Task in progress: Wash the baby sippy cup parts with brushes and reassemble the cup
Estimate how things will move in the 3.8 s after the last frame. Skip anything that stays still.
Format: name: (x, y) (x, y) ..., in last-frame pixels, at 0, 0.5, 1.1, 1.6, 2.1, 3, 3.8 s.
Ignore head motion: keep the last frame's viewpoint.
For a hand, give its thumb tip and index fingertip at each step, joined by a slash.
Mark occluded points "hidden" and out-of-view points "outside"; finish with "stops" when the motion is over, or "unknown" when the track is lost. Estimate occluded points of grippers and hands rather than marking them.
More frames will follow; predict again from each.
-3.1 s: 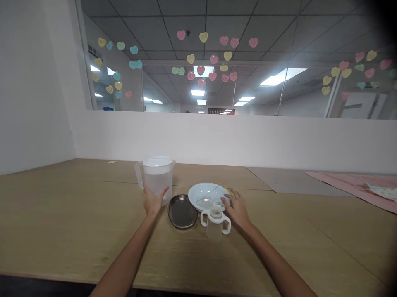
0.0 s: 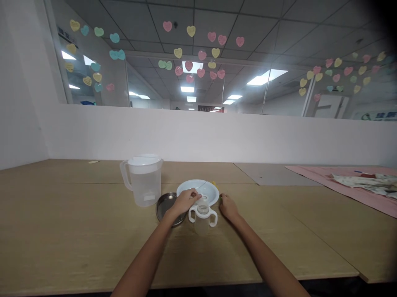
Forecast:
yellow sponge brush with green handle: (215, 184) (221, 185) (202, 185) (204, 189) (209, 179) (205, 181) (205, 180)
clear sippy spout with straw: (198, 192) (184, 187) (188, 184) (190, 190) (190, 183) hidden (167, 201)
left hand: (201, 195)/(199, 199) (179, 181)/(182, 185) (191, 187)/(186, 183) (190, 186)/(191, 192) (190, 187)/(190, 185) (172, 195)/(172, 193) (196, 197)/(195, 191)
right hand: (225, 204)/(220, 198) (228, 196)/(228, 191) (216, 193)/(215, 199) (217, 192)/(220, 202) (221, 188)/(221, 197) (222, 193)/(220, 187) (222, 193)/(220, 189)

